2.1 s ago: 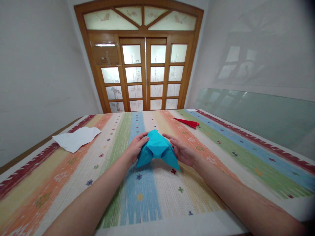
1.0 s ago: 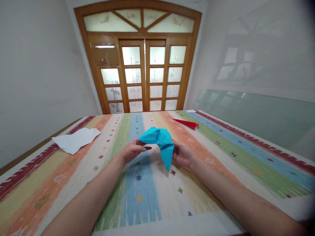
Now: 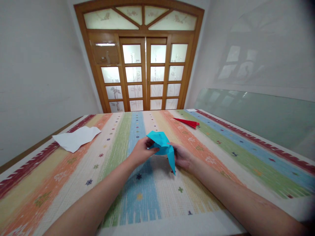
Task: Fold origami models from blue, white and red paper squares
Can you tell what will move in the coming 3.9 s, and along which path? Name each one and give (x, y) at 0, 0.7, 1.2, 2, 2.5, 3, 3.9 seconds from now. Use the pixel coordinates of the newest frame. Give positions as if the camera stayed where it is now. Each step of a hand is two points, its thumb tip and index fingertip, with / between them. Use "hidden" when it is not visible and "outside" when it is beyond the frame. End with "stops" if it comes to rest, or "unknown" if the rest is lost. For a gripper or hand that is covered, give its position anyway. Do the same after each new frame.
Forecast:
left hand: (160, 149)/(159, 145) (155, 148)/(155, 141) (158, 153)/(158, 150) (152, 138)/(152, 136) (148, 138)/(149, 136) (146, 139)/(144, 140) (144, 139)/(143, 142)
right hand: (166, 144)/(164, 144) (168, 141)/(167, 140) (167, 141)/(165, 140) (165, 142)/(162, 139) (171, 136)/(170, 135) (173, 135)/(172, 133) (174, 137)/(173, 136)

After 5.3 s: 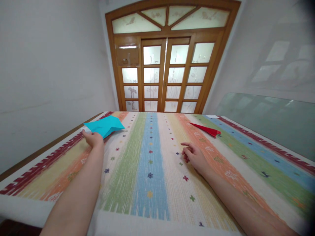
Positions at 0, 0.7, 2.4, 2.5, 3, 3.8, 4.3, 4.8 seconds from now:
red origami paper: (208, 131) (208, 131) (208, 131) (208, 131) (208, 131) (204, 129) (188, 134) (179, 149)
right hand: (184, 149)/(181, 145) (182, 150)/(180, 149) (227, 184)/(226, 151) (207, 147)/(204, 129) (204, 141)/(205, 140) (201, 138)/(204, 135) (192, 148)/(188, 144) (189, 155)/(188, 149)

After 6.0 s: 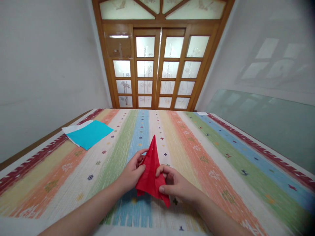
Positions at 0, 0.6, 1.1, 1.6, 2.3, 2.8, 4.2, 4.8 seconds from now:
red origami paper: (152, 174) (156, 177) (158, 178) (155, 185) (160, 185) (159, 188) (158, 183) (158, 190)
left hand: (147, 165)/(149, 151) (154, 170)/(158, 163) (148, 160)/(151, 160) (150, 166)/(151, 168) (144, 156)/(142, 161) (140, 152)/(139, 158) (140, 152)/(138, 157) (141, 161)/(146, 150)
right hand: (160, 192)/(159, 177) (158, 170)/(159, 162) (162, 168)/(161, 158) (162, 169)/(157, 161) (166, 169)/(162, 157) (158, 172)/(156, 157) (167, 170)/(159, 155) (161, 166)/(153, 166)

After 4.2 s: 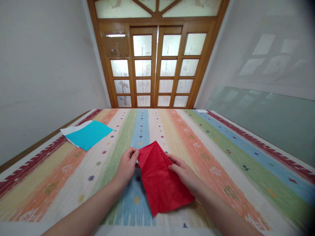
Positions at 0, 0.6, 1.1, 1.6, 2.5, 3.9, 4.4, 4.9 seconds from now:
red origami paper: (161, 180) (163, 188) (163, 202) (165, 205) (165, 209) (154, 183) (153, 180) (157, 178)
left hand: (141, 151)/(139, 156) (142, 160)/(147, 148) (153, 175)/(157, 172) (148, 171)/(154, 174) (148, 174)/(155, 178) (140, 150)/(142, 152) (137, 149)/(131, 150) (138, 152)/(141, 150)
right hand: (168, 168)/(160, 154) (163, 164)/(155, 165) (160, 173)/(152, 174) (163, 178)/(154, 163) (164, 179)/(162, 182) (174, 154)/(176, 157) (174, 153)/(177, 151) (177, 157)/(176, 160)

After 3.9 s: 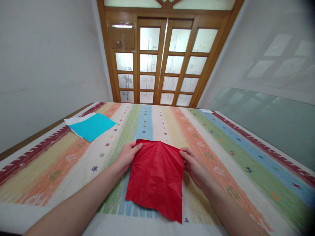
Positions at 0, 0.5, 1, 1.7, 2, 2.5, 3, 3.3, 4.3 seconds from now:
red origami paper: (157, 178) (157, 174) (160, 173) (166, 172) (163, 171) (158, 176) (160, 173) (158, 174) (159, 175)
left hand: (145, 145)/(146, 147) (141, 143)/(135, 144) (142, 147)/(145, 145) (148, 149)/(148, 143) (146, 148)/(147, 144) (141, 145)/(143, 143) (143, 146)/(143, 142) (144, 150)/(144, 143) (143, 150)/(143, 146)
right hand: (179, 151)/(180, 154) (179, 150)/(182, 148) (182, 154)/(181, 157) (188, 157)/(185, 161) (179, 152)/(176, 147) (178, 154)/(175, 150) (181, 153)/(178, 149) (177, 156)/(173, 148) (174, 158)/(171, 150)

